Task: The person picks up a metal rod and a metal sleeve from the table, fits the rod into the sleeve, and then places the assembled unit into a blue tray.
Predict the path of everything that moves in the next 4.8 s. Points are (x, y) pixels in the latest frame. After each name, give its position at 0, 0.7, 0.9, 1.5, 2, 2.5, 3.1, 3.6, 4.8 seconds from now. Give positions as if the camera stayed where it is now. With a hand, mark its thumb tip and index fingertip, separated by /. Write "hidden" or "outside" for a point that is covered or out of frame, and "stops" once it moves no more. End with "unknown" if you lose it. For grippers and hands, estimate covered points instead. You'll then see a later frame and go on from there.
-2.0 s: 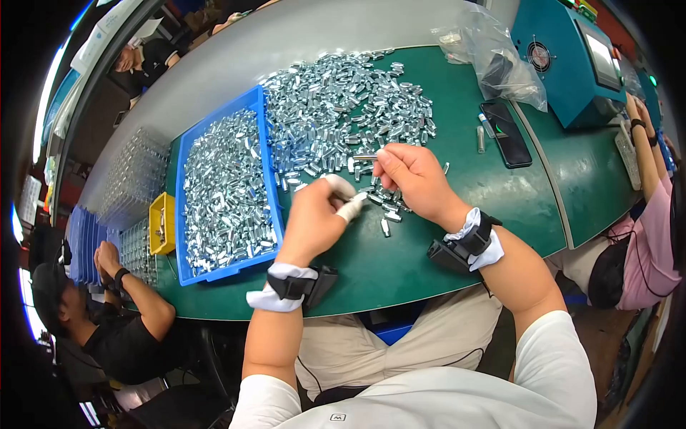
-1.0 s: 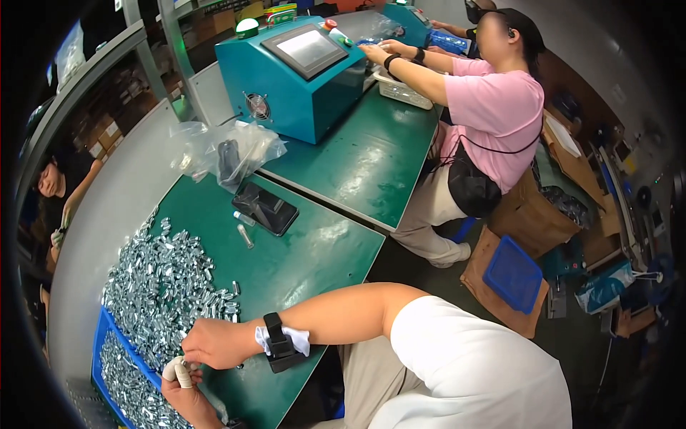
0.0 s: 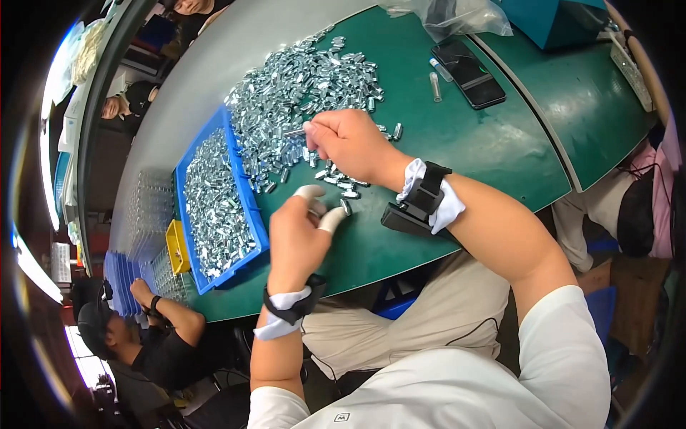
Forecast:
thin metal rod: (295, 133) (285, 169) (288, 174) (305, 109) (328, 43) (274, 105) (143, 126) (135, 225) (293, 163)
left hand: (330, 208)/(321, 194) (272, 177)/(270, 167) (274, 175)/(276, 172) (223, 211)/(207, 201) (389, 182)/(404, 148) (324, 186)/(324, 156) (386, 93)/(377, 66) (343, 113)/(340, 87) (304, 204)/(303, 177)
right hand: (310, 130)/(316, 149) (302, 165)/(315, 172) (298, 170)/(313, 178) (311, 125)/(309, 133) (349, 40)/(339, 70) (273, 100)/(283, 128) (158, 100)/(189, 137) (149, 204)/(191, 230) (306, 154)/(320, 180)

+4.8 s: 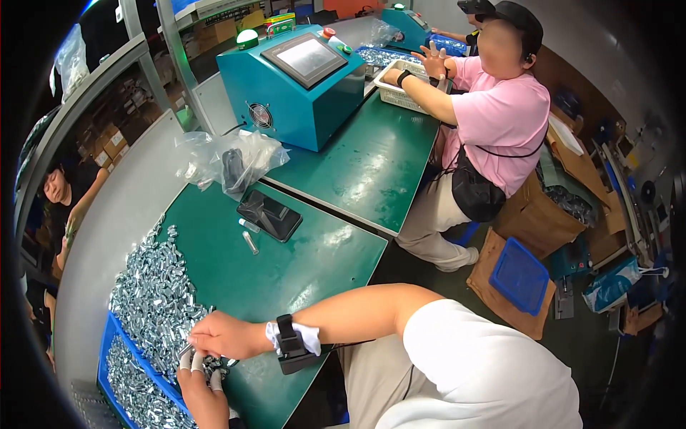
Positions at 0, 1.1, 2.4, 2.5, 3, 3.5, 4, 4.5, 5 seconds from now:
thin metal rod: (185, 350) (187, 350) (194, 336) (194, 340) (192, 345) (189, 350) (195, 347) (201, 344) (195, 332)
left hand: (213, 378)/(198, 358) (167, 363)/(163, 353) (183, 357)/(175, 348) (184, 361)/(177, 352) (181, 364)/(178, 345) (176, 362)/(170, 353) (190, 362)/(185, 354) (198, 356)/(192, 347) (158, 398)/(151, 393)
right hand: (190, 340)/(210, 354) (193, 339)/(212, 353) (200, 329)/(214, 342) (199, 332)/(214, 345) (193, 332)/(210, 344) (194, 338)/(210, 349) (199, 355)/(210, 358) (201, 337)/(213, 348) (197, 321)/(210, 334)

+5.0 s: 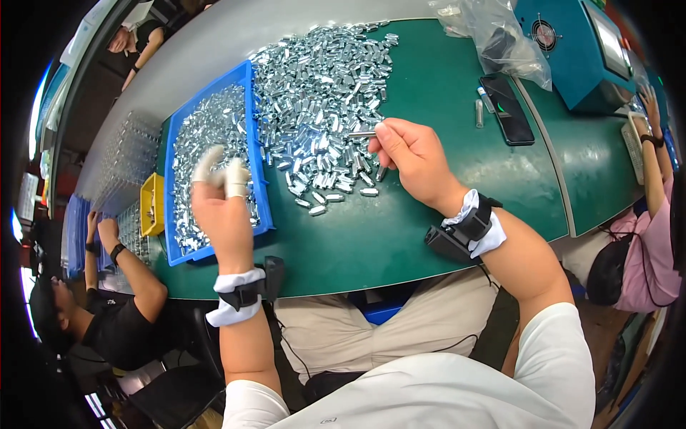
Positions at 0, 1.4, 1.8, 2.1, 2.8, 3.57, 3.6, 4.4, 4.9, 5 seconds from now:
thin metal rod: (362, 134) (352, 148) (353, 163) (355, 152) (338, 161) (343, 133) (345, 134) (367, 141) (364, 148) (364, 155)
small metal sleeve: hidden hidden hidden hidden hidden hidden hidden (342, 145) (350, 151) (354, 157)
left hand: (238, 165)/(234, 155) (330, 160)/(340, 147) (337, 169)/(344, 153) (339, 160)/(341, 149) (326, 172)/(326, 163) (357, 189)/(363, 179) (353, 188)/(358, 178) (331, 141)/(333, 135) (349, 158)/(344, 150) (350, 161)/(346, 153)
right hand: (380, 127)/(374, 150) (368, 144)/(368, 159) (371, 154)/(370, 170) (371, 144)/(372, 162) (350, 156)/(353, 173) (362, 126)/(359, 152) (363, 126)/(360, 152) (380, 138)/(378, 160) (378, 141)/(382, 163) (371, 151)/(378, 172)

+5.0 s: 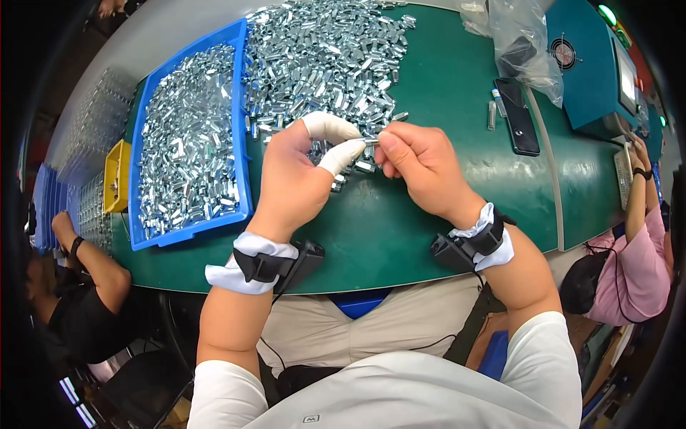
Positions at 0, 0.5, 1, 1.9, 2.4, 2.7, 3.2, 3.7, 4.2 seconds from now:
thin metal rod: (372, 140) (379, 115) (374, 122) (369, 130) (364, 142) (376, 114) (357, 118) (355, 128) (365, 130)
small metal sleeve: hidden hidden hidden (342, 131) (350, 143) hidden hidden hidden hidden
left hand: (356, 145)/(352, 136) (258, 132)/(249, 120) (325, 134)/(328, 119) (346, 138)/(347, 122) (354, 151)/(357, 136) (251, 123)/(245, 105) (326, 131)/(328, 110) (314, 125)/(313, 112) (337, 130)/(336, 125)
right hand: (383, 138)/(384, 162) (401, 112)/(393, 143) (398, 117)/(390, 148) (391, 126)/(388, 154) (375, 137)/(375, 165) (399, 112)/(389, 142) (374, 122)/(366, 140) (378, 122)/(374, 143) (387, 130)/(381, 150)

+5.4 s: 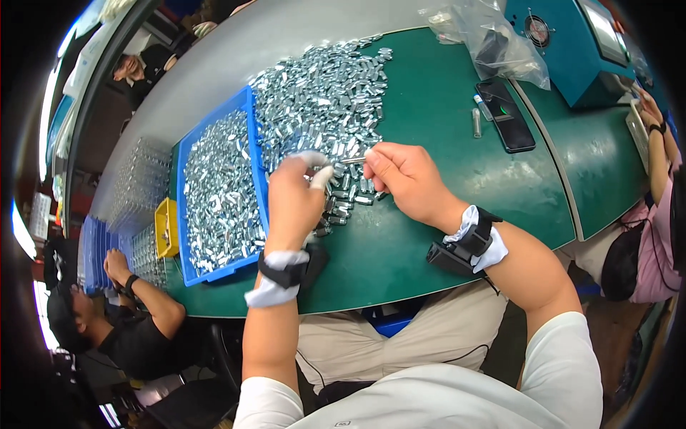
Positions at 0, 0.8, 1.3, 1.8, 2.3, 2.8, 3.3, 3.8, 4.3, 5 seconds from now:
thin metal rod: (353, 160) (344, 185) (363, 172) (367, 162) (380, 125) (358, 162) (358, 174) stops
left hand: (329, 172)/(323, 160) (323, 197)/(325, 189) (351, 188)/(349, 175) (309, 193)/(306, 179) (347, 155)/(355, 135) (336, 180)/(340, 164) (340, 183)/(343, 172) (340, 181)/(346, 176) (338, 176)/(347, 178) (349, 183)/(349, 171)
right hand: (369, 155)/(371, 178) (353, 177)/(361, 191) (372, 168)/(379, 189) (374, 150)/(379, 176) (394, 117)/(385, 145) (372, 152)/(377, 178) (370, 165)/(374, 188) (374, 167)/(374, 183) (371, 168)/(369, 176) (366, 167)/(376, 193)

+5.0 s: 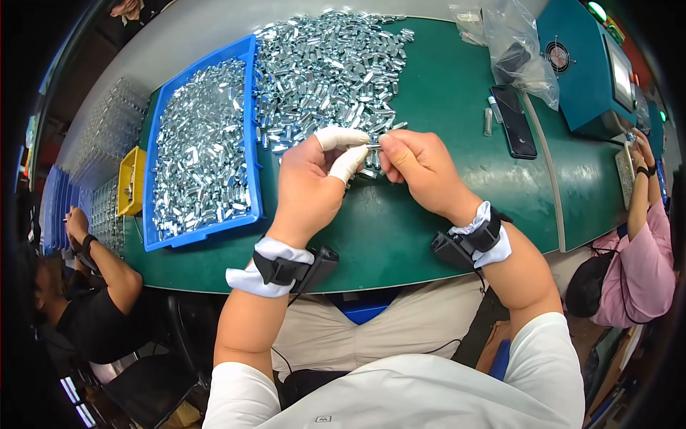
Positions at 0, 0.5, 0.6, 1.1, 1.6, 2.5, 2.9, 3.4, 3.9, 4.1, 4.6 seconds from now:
thin metal rod: (374, 146) (391, 114) (388, 114) (381, 132) (374, 150) (378, 133) (379, 137) (379, 142) (374, 146) (370, 154) (386, 121)
small metal sleeve: hidden hidden hidden (357, 133) (361, 151) hidden hidden hidden hidden hidden hidden
small metal sleeve: hidden hidden hidden hidden hidden hidden (338, 138) (359, 145) (358, 149) (361, 155) hidden
left hand: (361, 154)/(364, 142) (299, 140)/(295, 121) (336, 147)/(335, 128) (360, 142)/(360, 128) (368, 160)/(369, 145) (322, 159)/(322, 146) (333, 141)/(334, 142) (351, 146)/(352, 136) (353, 156)/(351, 146) (357, 159)/(357, 148) (264, 134)/(260, 119)
right hand: (385, 140)/(387, 170) (408, 107)/(406, 140) (405, 107)/(403, 142) (397, 122)/(402, 156) (384, 142)/(392, 168) (396, 120)/(397, 154) (395, 126)/(394, 159) (397, 130)/(394, 160) (390, 137)/(391, 166) (381, 145)/(383, 173) (405, 113)/(398, 146)

